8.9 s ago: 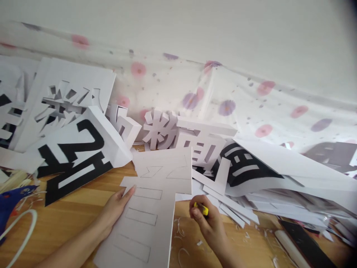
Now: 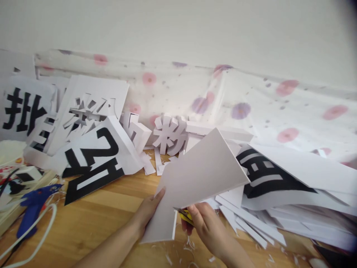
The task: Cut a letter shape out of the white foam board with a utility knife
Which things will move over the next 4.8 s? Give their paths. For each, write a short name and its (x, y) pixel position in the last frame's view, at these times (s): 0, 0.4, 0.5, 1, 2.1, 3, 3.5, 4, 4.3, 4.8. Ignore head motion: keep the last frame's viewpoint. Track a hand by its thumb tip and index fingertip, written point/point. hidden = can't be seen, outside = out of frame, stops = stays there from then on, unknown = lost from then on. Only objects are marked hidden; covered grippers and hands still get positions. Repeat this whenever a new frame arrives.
white foam board with traced outlines: hidden (178, 172) (178, 171) (179, 173) (181, 178) stops
yellow and black utility knife: (187, 214) (186, 222) (190, 219) (192, 213) (213, 193) (196, 199) (210, 194) (197, 198) (207, 194) (198, 198)
right hand: (186, 201)/(187, 230) (191, 219)/(187, 229) (195, 218)/(188, 226) (195, 208)/(190, 219) (208, 194)/(204, 193) (193, 201)/(191, 202) (203, 195)/(199, 196) (193, 199)/(191, 200) (200, 196)/(197, 197) (192, 200)/(190, 203)

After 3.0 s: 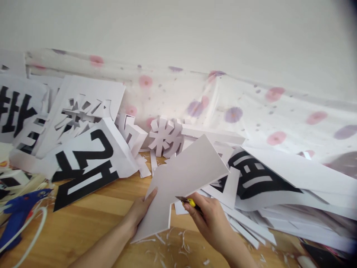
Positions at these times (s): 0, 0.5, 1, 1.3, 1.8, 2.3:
yellow and black utility knife: (190, 202) (204, 196) (191, 201) (202, 197) (192, 201) (185, 203)
right hand: (188, 203)/(186, 205) (197, 198)/(194, 199) (188, 202)/(186, 203) (195, 199)/(192, 200) (187, 202)/(185, 205) (183, 204)/(182, 206)

